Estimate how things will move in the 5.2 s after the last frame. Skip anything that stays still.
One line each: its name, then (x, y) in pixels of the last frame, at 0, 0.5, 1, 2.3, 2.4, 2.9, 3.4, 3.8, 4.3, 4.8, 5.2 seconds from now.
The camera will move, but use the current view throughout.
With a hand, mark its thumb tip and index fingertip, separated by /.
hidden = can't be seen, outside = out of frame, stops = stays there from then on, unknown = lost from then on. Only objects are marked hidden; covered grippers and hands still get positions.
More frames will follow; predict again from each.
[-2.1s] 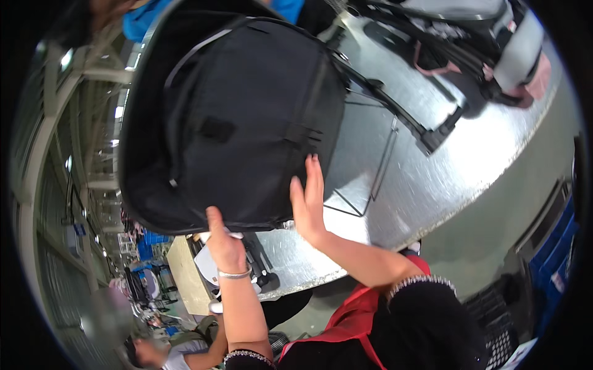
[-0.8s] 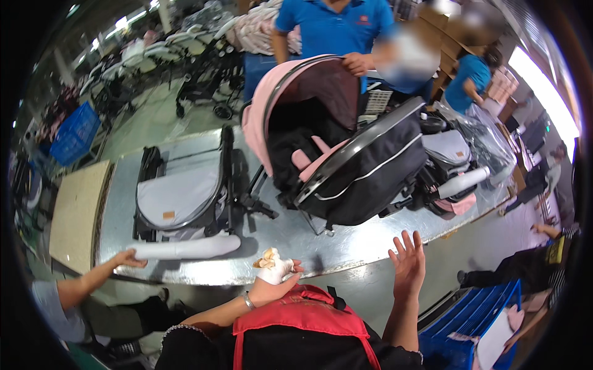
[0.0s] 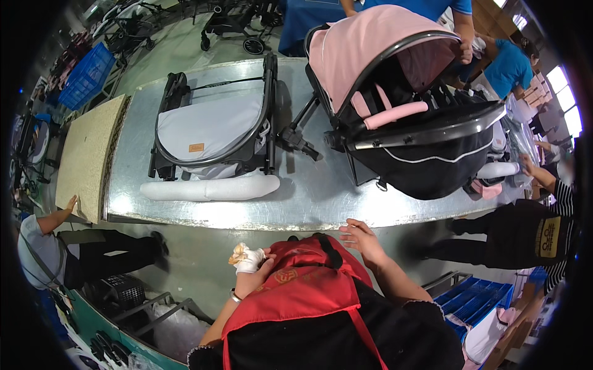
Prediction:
small caster wheel with fork: hidden hidden hidden (110, 355) (110, 355) (110, 355) (110, 355) (117, 352) (118, 354) outside outside
small caster wheel with fork: hidden hidden hidden (104, 348) (104, 348) (104, 348) (104, 341) (103, 338) (100, 338) (99, 347) outside
left hand: (271, 261)/(269, 251) (294, 255)/(292, 246) (318, 256)/(314, 248) (238, 345)/(241, 344) (247, 341)/(247, 341) (233, 357)/(234, 356) outside (105, 346)/(117, 355) (105, 349)/(115, 355) outside outside
right hand: (351, 227)/(346, 222) (354, 261)/(346, 256) (353, 254)/(348, 252) (192, 321)/(195, 319) (194, 333)/(197, 331) (164, 343)/(166, 343) (100, 336)/(95, 328) (105, 338)/(99, 329) (104, 339)/(98, 331) (104, 348)/(113, 351) outside

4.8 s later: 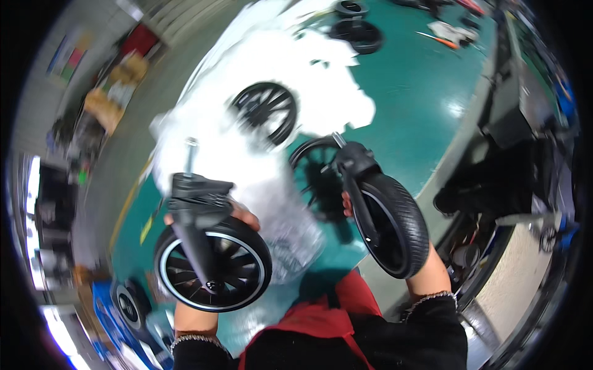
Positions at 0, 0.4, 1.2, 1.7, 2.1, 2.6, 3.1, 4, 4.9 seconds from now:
small caster wheel with fork: (211, 257) (207, 354) (221, 359) (213, 361) (207, 354) (190, 323) (194, 322) (220, 362) (206, 367)
small caster wheel with fork: (387, 220) (245, 326) (174, 280) (173, 297) (178, 320) (208, 298) (208, 296) (222, 306) (222, 306)
left hand: (197, 201)/(238, 202) (178, 336)/(202, 324) (201, 339)/(212, 333) (194, 341)/(202, 334) (184, 330)/(198, 325) (172, 314)/(188, 300) (177, 306)/(188, 299) (205, 352)/(218, 335) (192, 359)/(201, 335)
right hand: (375, 184)/(353, 183) (253, 294)/(244, 295) (178, 255)/(183, 273) (180, 274)/(186, 287) (181, 292)/(189, 300) (216, 269)/(210, 283) (213, 271)/(212, 286) (215, 239)/(209, 226) (251, 179)/(242, 164)

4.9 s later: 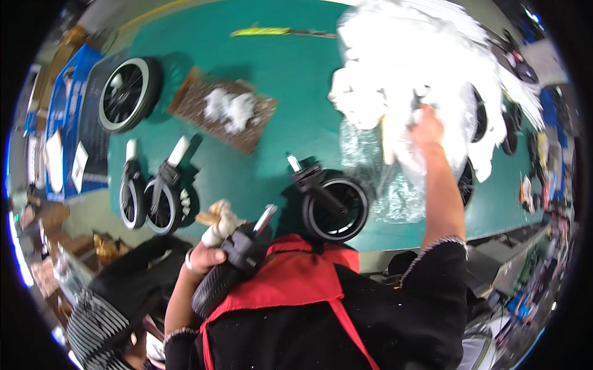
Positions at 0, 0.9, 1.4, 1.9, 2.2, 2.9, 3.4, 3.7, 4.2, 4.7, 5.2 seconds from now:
small caster wheel with fork: (225, 276) (213, 302) (204, 308) (210, 313) (206, 303) (153, 217) stops
small caster wheel with fork: (334, 205) (334, 205) (334, 205) (334, 205) (334, 205) (318, 203) (206, 273) (235, 278) (235, 278) (242, 281) (199, 230)
white foam sleeve: hidden (300, 227) (270, 266) (262, 282) (264, 236) (153, 157) stops
white foam sleeve: hidden (337, 233) (302, 279) (285, 263) (276, 253) (278, 262) (278, 266) (314, 248) (282, 235) (268, 263) (209, 166)
left hand: (219, 258)/(239, 218) (222, 277)/(244, 241) (213, 288)/(241, 249) (223, 299)/(257, 264) (215, 281)/(234, 241) (243, 206)/(216, 184) (209, 267)/(219, 243) (232, 270)/(235, 249) (233, 272)/(232, 248) (238, 282)/(240, 258) (200, 200)/(185, 184)
right hand: (414, 123)/(421, 107) (320, 228)/(334, 179) (283, 271)/(293, 256) (270, 295)/(270, 290) (253, 272)/(243, 216) (296, 193)/(298, 159) (264, 274)/(257, 259) (318, 252)/(313, 240) (276, 245)/(269, 233) (263, 276)/(256, 268) (328, 230)/(338, 208)

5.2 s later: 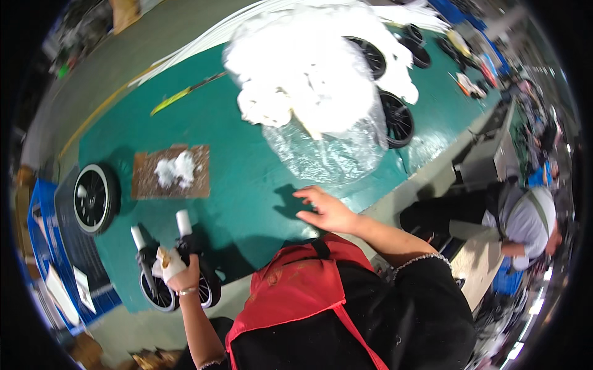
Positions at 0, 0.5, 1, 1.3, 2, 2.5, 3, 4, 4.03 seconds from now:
large black spoked wheel: (367, 57) (367, 57) (368, 57) (397, 45) (167, 251) (184, 317) (134, 268) (145, 177) (143, 178)
large black spoked wheel: (395, 119) (384, 129) (384, 126) (381, 128) (350, 89) (187, 133) (225, 118) (274, 148) (273, 149)
left hand: (190, 255)/(172, 247) (264, 165)/(258, 147) (368, 80)/(372, 73) (402, 39)/(386, 31) (156, 293)/(160, 256) (182, 333)/(191, 309) (150, 272)/(160, 248) (138, 208)/(147, 204) (138, 210)/(146, 205)
right hand: (301, 217)/(298, 195) (403, 131)/(409, 129) (400, 133)/(403, 123) (400, 133)/(402, 124) (355, 131)/(367, 113) (203, 160)/(197, 146) (242, 147)/(249, 123) (285, 181)/(293, 163) (285, 183)/(293, 165)

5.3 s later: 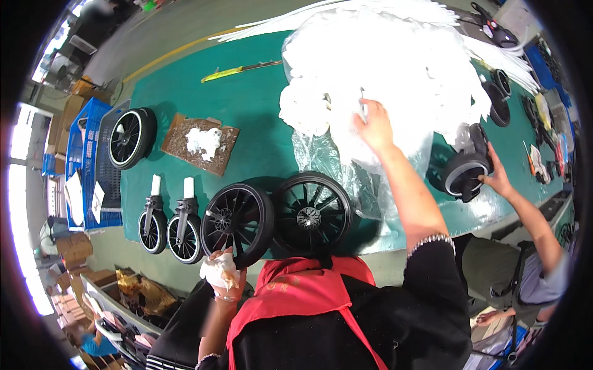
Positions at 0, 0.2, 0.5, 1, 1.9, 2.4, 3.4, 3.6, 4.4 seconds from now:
large black spoked wheel: (237, 225) (236, 226) (232, 214) (232, 214) (232, 214) (232, 214) (232, 214) (233, 211) (240, 201)
white foam sleeve: hidden hidden hidden hidden (275, 274) (208, 228) (223, 211) (225, 208) (235, 192)
white foam sleeve: hidden hidden hidden hidden (294, 278) (337, 228) hidden hidden hidden
left hand: (245, 266)/(232, 250) (241, 267)/(230, 251) (232, 259)/(223, 243) (260, 267)/(250, 250) (275, 292)/(279, 266) (213, 234)/(206, 229) (230, 221)/(211, 211) (245, 239)/(224, 228) (241, 233)/(244, 241)
right hand: (360, 116)/(367, 103) (368, 106)/(374, 98) (392, 96)/(393, 90) (392, 107)/(389, 95) (275, 291)/(267, 266) (336, 234)/(340, 217) (331, 209)/(322, 199) (324, 204)/(322, 192) (320, 206)/(316, 191)

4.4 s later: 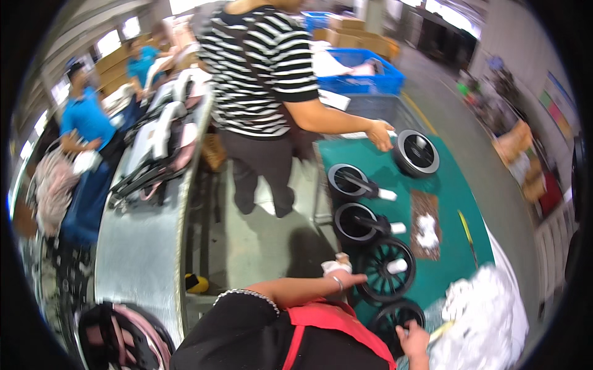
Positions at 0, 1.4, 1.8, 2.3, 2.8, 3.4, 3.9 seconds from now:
large black spoked wheel: (384, 269) (381, 290) (372, 289) (377, 285) (364, 301) (396, 319) (401, 211)
large black spoked wheel: (397, 326) (407, 316) (391, 318) (408, 317) (388, 312) (373, 293) (378, 186)
white foam sleeve: (397, 266) (399, 296) (406, 303) (413, 312) (399, 298) (401, 279) (398, 168)
left hand: (364, 278)/(344, 275) (368, 311)/(370, 312) (362, 298)/(364, 302) (366, 305)/(368, 303) (360, 297)/(361, 304) (359, 288)/(369, 294) (369, 184)/(376, 189)
right hand: (400, 333)/(409, 327) (371, 345)/(387, 347) (362, 342)/(369, 339) (373, 327)/(387, 325) (344, 323)/(361, 319) (410, 342)/(421, 334) (357, 306)/(358, 304)

